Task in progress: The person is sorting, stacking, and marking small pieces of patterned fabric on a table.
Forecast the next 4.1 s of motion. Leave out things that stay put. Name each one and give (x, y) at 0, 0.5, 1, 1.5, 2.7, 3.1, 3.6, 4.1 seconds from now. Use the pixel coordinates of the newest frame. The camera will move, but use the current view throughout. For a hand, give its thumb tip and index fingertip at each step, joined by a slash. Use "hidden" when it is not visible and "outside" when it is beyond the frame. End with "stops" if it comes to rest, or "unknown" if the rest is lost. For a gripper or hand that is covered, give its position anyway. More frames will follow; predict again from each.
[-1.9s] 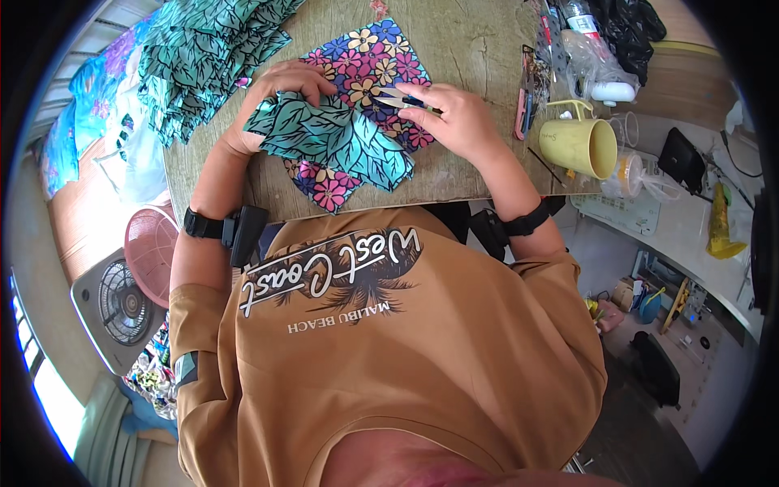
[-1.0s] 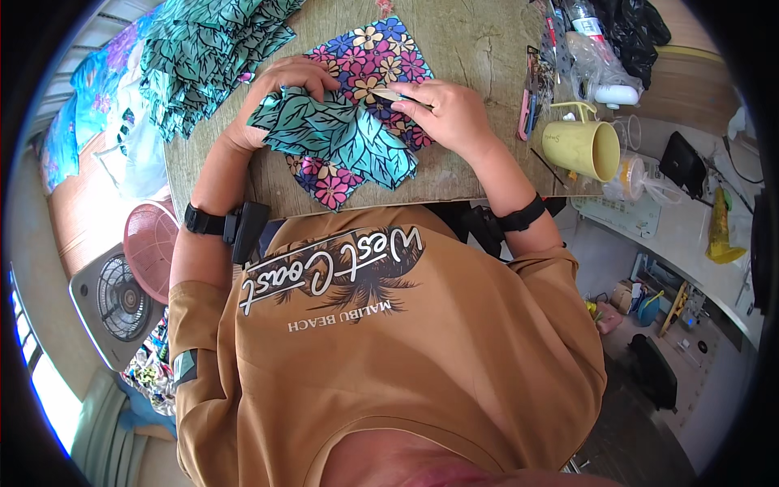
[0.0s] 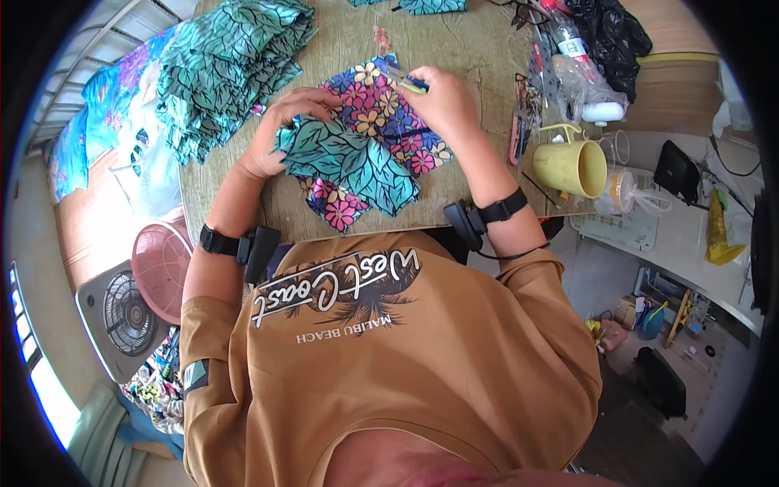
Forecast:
thread snips: (405, 80) (353, 132) (419, 96) (429, 102) (412, 107) (401, 108) (430, 101) (460, 81)
bunch of leaf and floral fabric pieces: (353, 151) (339, 166) (338, 144) (204, 20) hidden hidden hidden hidden
teal leaf-print fabric square: (432, 5) (432, 5) (432, 5) (432, 5) (432, 5) outside outside (392, 75)
left hand: (323, 151)/(327, 119) (326, 139)/(329, 100) (312, 121)/(330, 84) (167, 40)/(190, 28) (256, 11)/(247, 10) (394, 10)/outside outside (417, 30)/(419, 20)
right hand: (397, 88)/(412, 77) (351, 144)/(345, 124) (400, 104)/(407, 86) (411, 106)/(421, 90) (400, 113)/(409, 99) (390, 118)/(398, 102) (404, 103)/(416, 86) (434, 68)/(442, 54)

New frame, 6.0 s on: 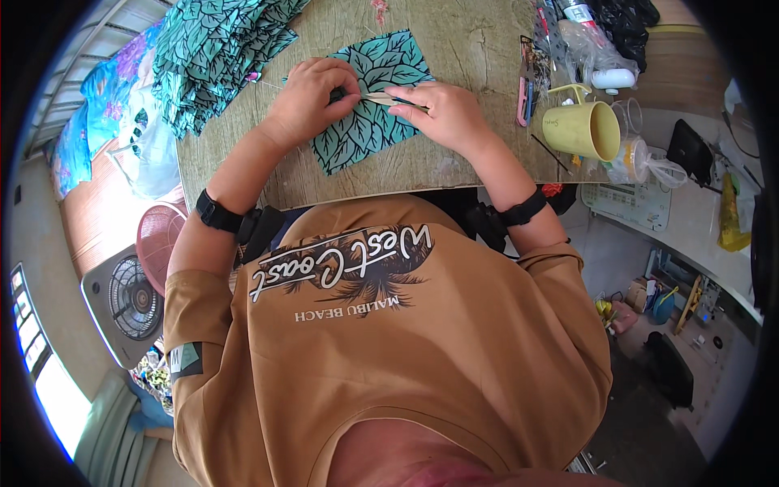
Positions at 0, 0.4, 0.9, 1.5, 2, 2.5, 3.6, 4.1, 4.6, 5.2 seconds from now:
thread snips: (396, 101) (393, 100) (393, 102) (406, 83) (409, 88) (406, 91) (412, 96) (410, 95) (402, 96) (401, 95)
teal leaf-print fabric square: (368, 103) (367, 105) (366, 107) (357, 105) (340, 69) (200, 29) hidden hidden hidden hidden
stack of teal leaf-print fabric squares: (217, 51) (217, 51) (217, 51) (217, 51) (217, 51) (217, 51) (202, 47) (191, 46) (198, 40) (202, 38)
left hand: (349, 99)/(348, 92) (349, 100)/(348, 93) (351, 96)/(347, 89) (352, 48)/(342, 38) (337, 16)/(336, 7) (160, 31)/(148, 30) (152, 85)/(191, 89) (152, 57)/(177, 61) (168, 56)/(181, 58) (170, 55)/(180, 54)
right hand: (391, 112)/(387, 89) (389, 112)/(385, 89) (389, 113)/(383, 92) (398, 94)/(399, 69) (399, 98)/(400, 74) (395, 102)/(397, 76) (395, 105)/(397, 78) (395, 105)/(397, 79) (390, 107)/(392, 79) (389, 108)/(392, 81)

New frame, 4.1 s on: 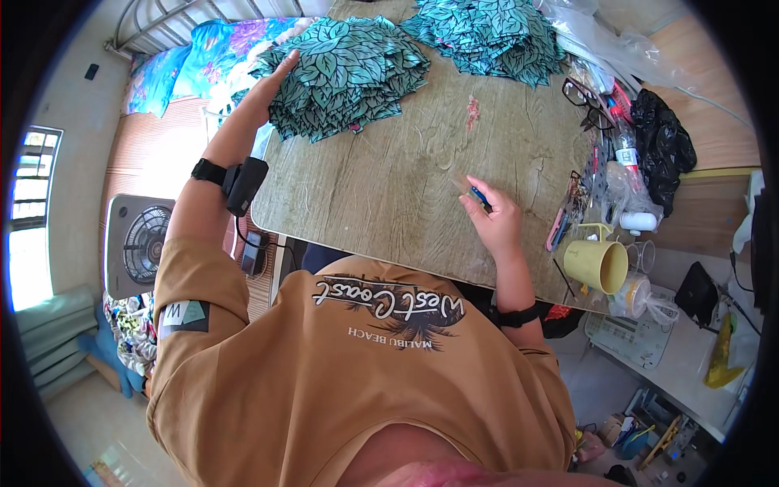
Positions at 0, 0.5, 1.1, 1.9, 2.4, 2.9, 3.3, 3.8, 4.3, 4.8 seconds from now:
thread snips: (477, 196) (471, 194) (471, 194) (467, 193) (468, 192) (465, 191) (463, 188) (469, 188) (437, 139) (414, 114)
stack of teal leaf-print fabric squares: (343, 73) (346, 72) (350, 73) (356, 34) (357, 85) (357, 84) (359, 83) (364, 84) (377, 123) (379, 126)
left hand: (294, 54)/(307, 70) (305, 62)/(311, 69) (306, 61)/(313, 65) (294, 23)/(311, 22) (307, 70)/(317, 75) (314, 67)/(322, 74) (317, 67)/(327, 73) (320, 70)/(330, 74) (343, 102)/(352, 110) unknown
right hand: (463, 200)/(472, 179) (459, 200)/(469, 178) (459, 200)/(469, 179) (454, 200)/(463, 180) (455, 200)/(464, 178) (454, 199)/(463, 177) (454, 197)/(462, 176) (455, 196)/(464, 175) (424, 148)/(429, 122) (405, 122)/(412, 100)

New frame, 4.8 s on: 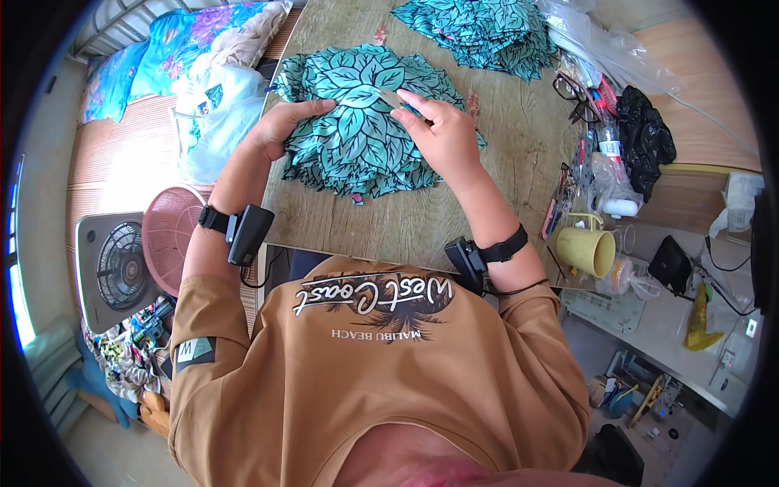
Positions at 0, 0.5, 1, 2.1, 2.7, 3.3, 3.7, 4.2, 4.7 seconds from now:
thread snips: (404, 107) (407, 110) (408, 112) (439, 116) (473, 161) (482, 175) (485, 183) (489, 183) (500, 179)
stack of teal leaf-print fabric squares: (365, 117) (367, 121) (368, 122) (369, 123) (317, 62) outside outside (476, 6) (486, 8)
right hand: (395, 116)/(402, 92) (399, 122)/(406, 99) (400, 123)/(407, 102) (426, 122)/(434, 101) (461, 165)/(471, 145) (467, 179)/(479, 157) (472, 188)/(481, 165) (476, 188)/(484, 166) (486, 179)/(492, 161)

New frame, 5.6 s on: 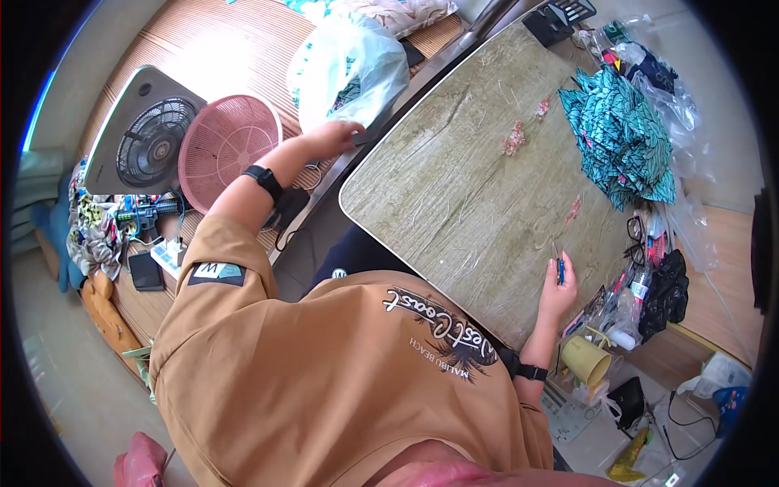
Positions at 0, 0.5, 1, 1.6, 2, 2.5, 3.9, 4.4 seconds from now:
white plastic bag of fabric: (348, 75) (350, 81) (348, 80) (350, 74) (347, 80) (349, 76) (351, 102) (344, 66)
bundle of leaf and floral fabric squares: hidden (344, 74) (344, 74) (344, 74) (344, 80) (354, 71) (338, 55) (366, 27)
left hand: (354, 141)/(363, 130) (317, 115)/(318, 104) (337, 75)/(314, 73) (358, 71)/(330, 80) (339, 80)/(320, 83) (359, 69)/(358, 75) (320, 38)/(324, 46) outside

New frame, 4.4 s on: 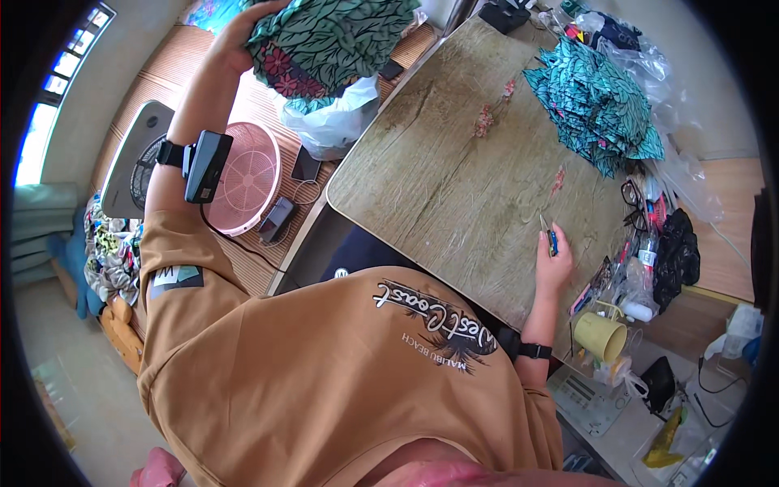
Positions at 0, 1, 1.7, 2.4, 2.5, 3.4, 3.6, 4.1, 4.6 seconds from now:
thread snips: (550, 239) (572, 262) (554, 254) (555, 258) (555, 256) (550, 245) stops
white plastic bag of fabric: (331, 119) (331, 119) (331, 119) (331, 119) (331, 119) (331, 119) (329, 85) (335, 88) (340, 92)
bundle of leaf and floral fabric squares: (331, 41) (542, 212) stops
leaf and floral fabric piece: hidden (394, 80) (397, 91) (411, 96) (410, 85) (304, 91) (291, 100) hidden hidden
left hand: outside/(302, 4) (509, 133)/(502, 118) (406, 121)/(408, 119) (406, 96)/(405, 94) (398, 78)/(399, 72) (339, 74)/(328, 76) (313, 81)/(305, 74) (319, 66)/(306, 79) (342, 71)/(334, 76)
right hand: (543, 235)/(555, 226) (564, 252)/(578, 238) (544, 249)/(557, 232) (545, 257)/(560, 241) (544, 253)/(560, 237) (536, 239)/(555, 226) unknown

